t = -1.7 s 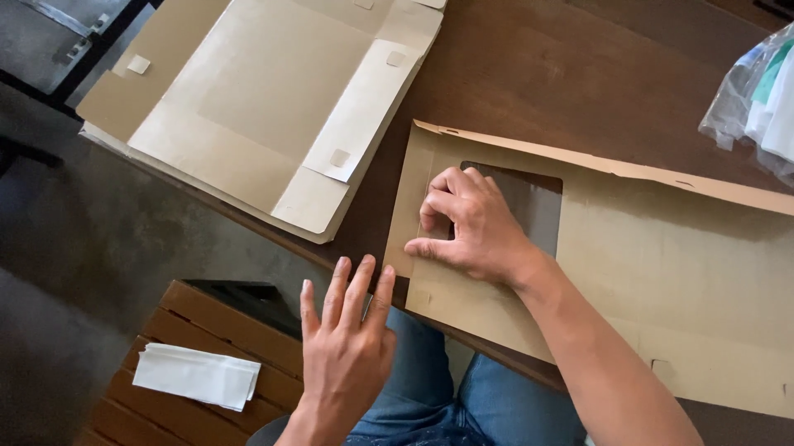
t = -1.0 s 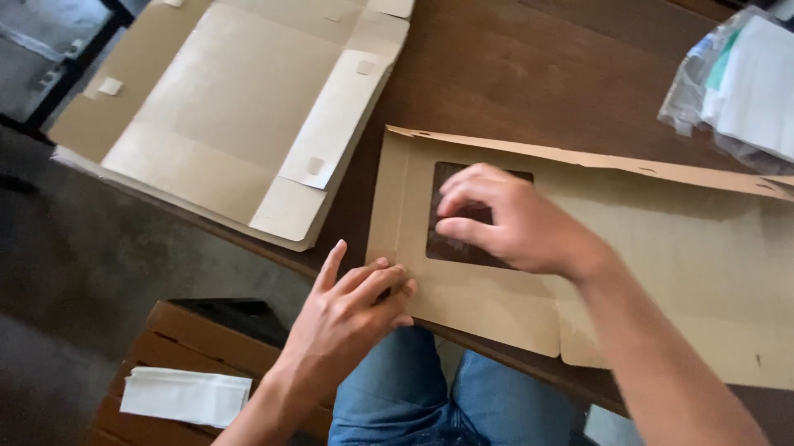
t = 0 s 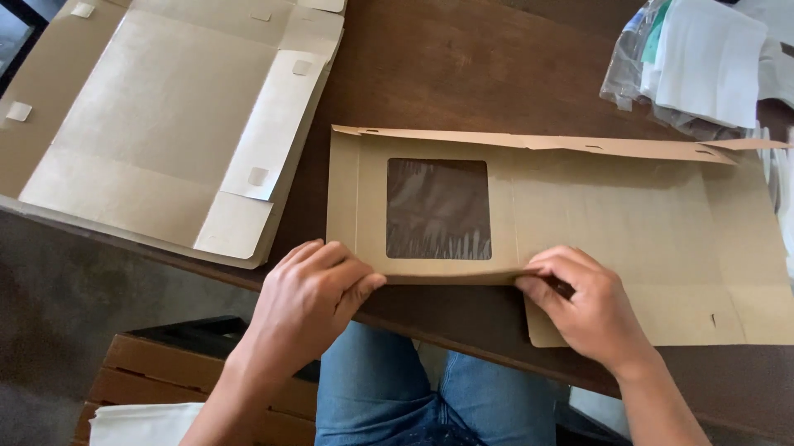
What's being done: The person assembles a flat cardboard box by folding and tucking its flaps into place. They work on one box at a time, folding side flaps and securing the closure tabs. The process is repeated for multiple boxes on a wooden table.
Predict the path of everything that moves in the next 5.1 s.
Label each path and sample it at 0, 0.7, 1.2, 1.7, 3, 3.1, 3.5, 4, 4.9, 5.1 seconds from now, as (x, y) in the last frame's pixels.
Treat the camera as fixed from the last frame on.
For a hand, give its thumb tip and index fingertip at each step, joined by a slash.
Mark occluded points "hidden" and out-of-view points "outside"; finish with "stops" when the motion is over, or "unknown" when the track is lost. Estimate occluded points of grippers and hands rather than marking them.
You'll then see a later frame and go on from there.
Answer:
left hand: (384, 280)/(366, 283) (381, 265)/(376, 236) (395, 276)/(406, 250) (401, 266)/(402, 234) (394, 257)/(412, 251) (397, 260)/(406, 243) (394, 261)/(397, 222) (396, 259)/(397, 220) (436, 281)/(440, 223) (471, 288)/(478, 224)
right hand: (519, 288)/(522, 284) (506, 261)/(531, 240) (509, 277)/(531, 226) (514, 272)/(506, 242) (471, 303)/(457, 274) (454, 303)/(437, 279) (378, 300)/(365, 279) (416, 309)/(399, 278) (523, 302)/(504, 280) (525, 296)/(520, 290)

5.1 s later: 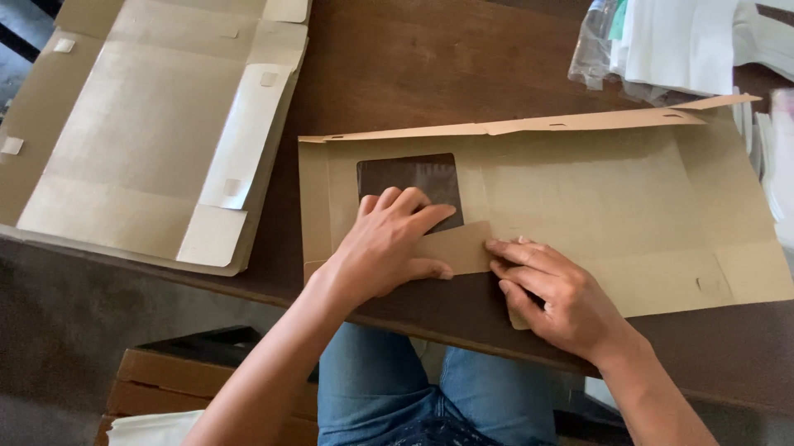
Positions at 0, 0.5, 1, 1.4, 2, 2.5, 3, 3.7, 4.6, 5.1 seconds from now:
flat brown cardboard box with clear window: (521, 199) (522, 201) (519, 201) (517, 204) (514, 209) (509, 209) (504, 208) (498, 207) (516, 203) (523, 200)
left hand: (445, 279)/(448, 215) (486, 272)/(478, 199) (488, 271)/(477, 200) (445, 286)/(439, 191) (384, 289)/(365, 192) (352, 281)/(342, 212) (333, 263)/(342, 238) (329, 260)/(341, 240) (340, 275)/(365, 265) (374, 335)/(382, 271)
right hand: (494, 282)/(491, 277) (509, 283)/(501, 272) (518, 283)/(488, 257) (516, 280)/(487, 260) (526, 279)/(486, 257) (526, 278)/(486, 258) (485, 294)/(467, 261) (348, 320)/(329, 290) (511, 287)/(488, 269) (517, 288)/(489, 271)

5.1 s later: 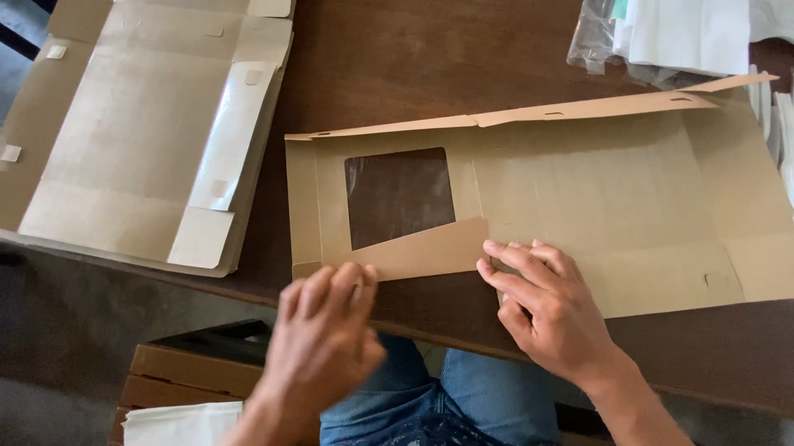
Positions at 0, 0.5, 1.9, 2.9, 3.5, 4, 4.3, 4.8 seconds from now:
flat brown cardboard box with clear window: (515, 195) (515, 197) (499, 208) (501, 201) (515, 198) (521, 197) stops
left hand: (364, 334)/(370, 270) (489, 335)/(475, 267) (313, 321)/(324, 271) (303, 325)/(320, 269) (316, 330)/(328, 270) (406, 349)/(415, 269) (475, 336)/(485, 264) (478, 324)/(492, 259)
right hand: (509, 287)/(480, 269) (515, 292)/(485, 262) (482, 295)/(477, 263) (377, 304)/(372, 273) (505, 283)/(486, 263) (511, 286)/(489, 264) (517, 283)/(496, 263) (503, 284)/(492, 248)

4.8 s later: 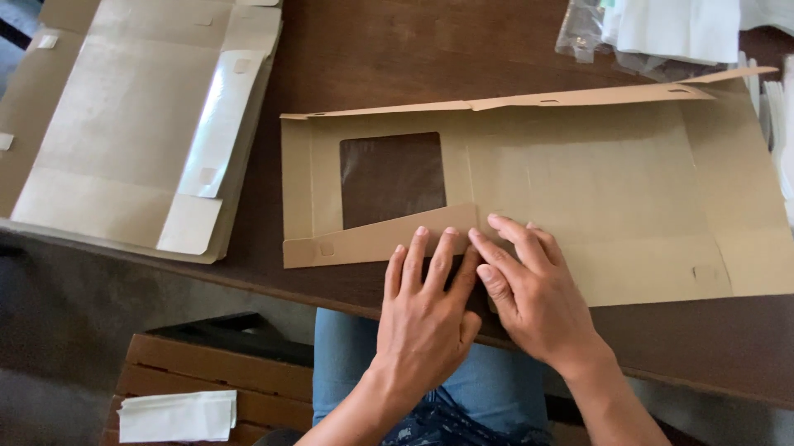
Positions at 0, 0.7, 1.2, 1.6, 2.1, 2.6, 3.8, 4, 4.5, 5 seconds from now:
flat brown cardboard box with clear window: (505, 183) (494, 189) (481, 191) (468, 191) (464, 194) (485, 186) (508, 180) (509, 179) (508, 178) (501, 184)
left hand: (461, 309)/(475, 244) (359, 306)/(359, 253) (299, 302)/(306, 249) (278, 295)/(304, 251) (279, 295)/(304, 251) (281, 294)/(307, 250) (442, 312)/(415, 248) (478, 309)/(451, 247) (500, 301)/(480, 241) (427, 302)/(411, 248)
right hand: (485, 269)/(476, 233) (485, 268)/(472, 236) (480, 269)/(470, 238) (420, 282)/(419, 246) (308, 297)/(314, 265) (370, 284)/(366, 256) (499, 271)/(477, 250) (502, 271)/(481, 245) (493, 283)/(481, 235) (484, 283)/(470, 244)

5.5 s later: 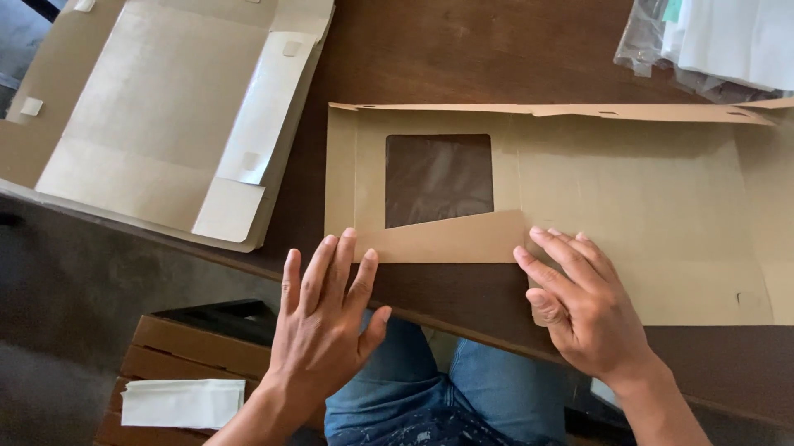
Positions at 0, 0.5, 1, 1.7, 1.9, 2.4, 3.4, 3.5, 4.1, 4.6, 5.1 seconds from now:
flat brown cardboard box with clear window: (553, 198) (544, 200) (532, 201) (545, 195) (551, 194) (562, 192) (572, 192) (573, 191) (570, 192) (562, 194) (554, 197)
left hand: (386, 305)/(372, 255) (365, 301)/(358, 250) (337, 275)/(350, 248) (341, 272)/(355, 239) (341, 272)/(357, 240) (358, 291)/(358, 243) (525, 320)/(502, 251) (542, 318)/(520, 252) (531, 320)/(512, 252) (449, 316)/(434, 255) (397, 309)/(377, 246)
right hand: (536, 292)/(519, 255) (525, 291)/(514, 255) (424, 298)/(425, 259) (365, 293)/(371, 255) (423, 288)/(423, 257) (527, 284)/(520, 258) (549, 288)/(528, 254) (561, 289)/(547, 241) (544, 290)/(524, 249) (541, 289)/(520, 252) (538, 287)/(517, 252)

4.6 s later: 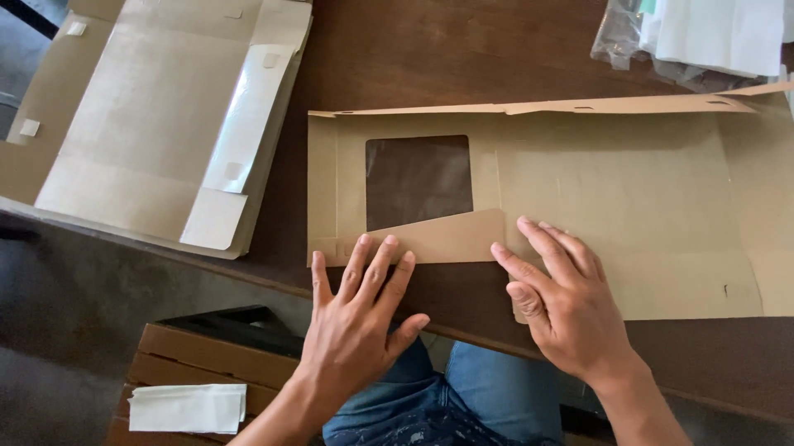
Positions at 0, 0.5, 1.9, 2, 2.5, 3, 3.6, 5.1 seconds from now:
flat brown cardboard box with clear window: (533, 192) (524, 195) (517, 191) (520, 189) (535, 187) (537, 188) (533, 187) (513, 190)
left hand: (427, 316)/(411, 257) (376, 311)/(355, 250) (351, 300)/(336, 240) (351, 298)/(337, 242) (357, 300)/(353, 254) (470, 321)/(449, 253) (513, 302)/(503, 250) (348, 292)/(348, 248)
right hand: (516, 287)/(497, 251) (512, 285)/(494, 251) (379, 299)/(383, 260) (409, 296)/(412, 260) (489, 295)/(487, 261) (490, 305)/(489, 254) (505, 298)/(508, 237) (368, 309)/(385, 262)

